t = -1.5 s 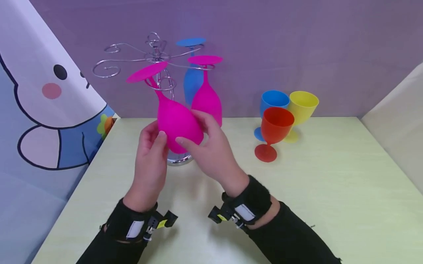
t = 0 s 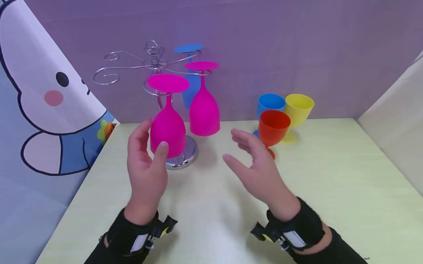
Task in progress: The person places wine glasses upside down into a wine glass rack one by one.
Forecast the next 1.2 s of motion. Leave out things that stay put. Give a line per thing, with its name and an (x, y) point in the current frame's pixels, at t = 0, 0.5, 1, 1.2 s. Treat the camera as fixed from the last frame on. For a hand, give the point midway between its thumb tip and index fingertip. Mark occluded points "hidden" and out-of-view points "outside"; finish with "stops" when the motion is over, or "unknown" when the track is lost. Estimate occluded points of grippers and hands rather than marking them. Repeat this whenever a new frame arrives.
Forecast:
right hand: (225, 144) (254, 138) (258, 137) (260, 135)

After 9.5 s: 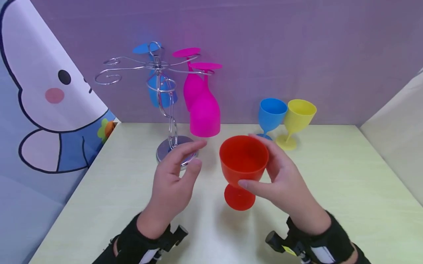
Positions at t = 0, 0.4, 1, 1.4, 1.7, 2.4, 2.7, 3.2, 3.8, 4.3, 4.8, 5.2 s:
red plastic wine glass: (243, 169) (244, 167) (246, 162) (252, 155) (254, 150) (249, 146) (244, 147) (237, 149) (229, 152) (221, 152) (213, 153) (207, 158)
left hand: (201, 151) (202, 152) (201, 150) (197, 146) (198, 147) (207, 153) (206, 153) (194, 147) (191, 146) (183, 141) (175, 139) (179, 141)
right hand: (239, 155) (241, 155) (245, 153) (255, 144) (269, 135) (270, 135) (265, 137) (254, 142) (248, 144) (244, 146) (243, 146) (247, 147)

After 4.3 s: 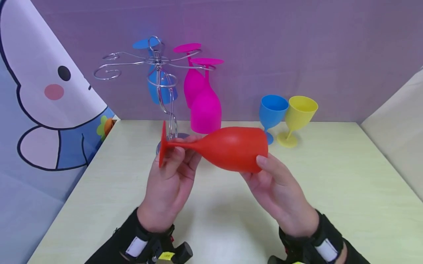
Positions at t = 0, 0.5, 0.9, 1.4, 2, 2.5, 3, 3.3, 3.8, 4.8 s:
red plastic wine glass: (223, 149) (214, 150) (209, 154) (207, 166) (208, 170) (207, 170) (213, 167) (229, 155) (233, 148) (225, 141)
left hand: (184, 137) (177, 135) (180, 137) (190, 147) (193, 159) (196, 155) (201, 153) (209, 158) (218, 158) (210, 150)
right hand: (246, 143) (245, 143) (249, 143) (239, 154) (220, 173) (216, 177) (217, 174) (230, 164) (234, 158) (226, 155)

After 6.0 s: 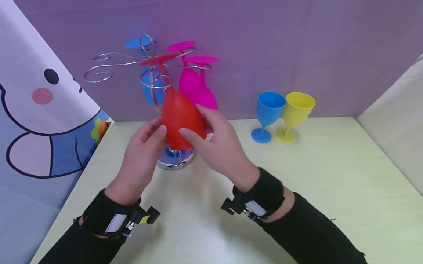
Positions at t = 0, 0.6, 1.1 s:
red plastic wine glass: (178, 110) (173, 117) (175, 116)
right hand: (186, 119) (184, 128) (187, 125)

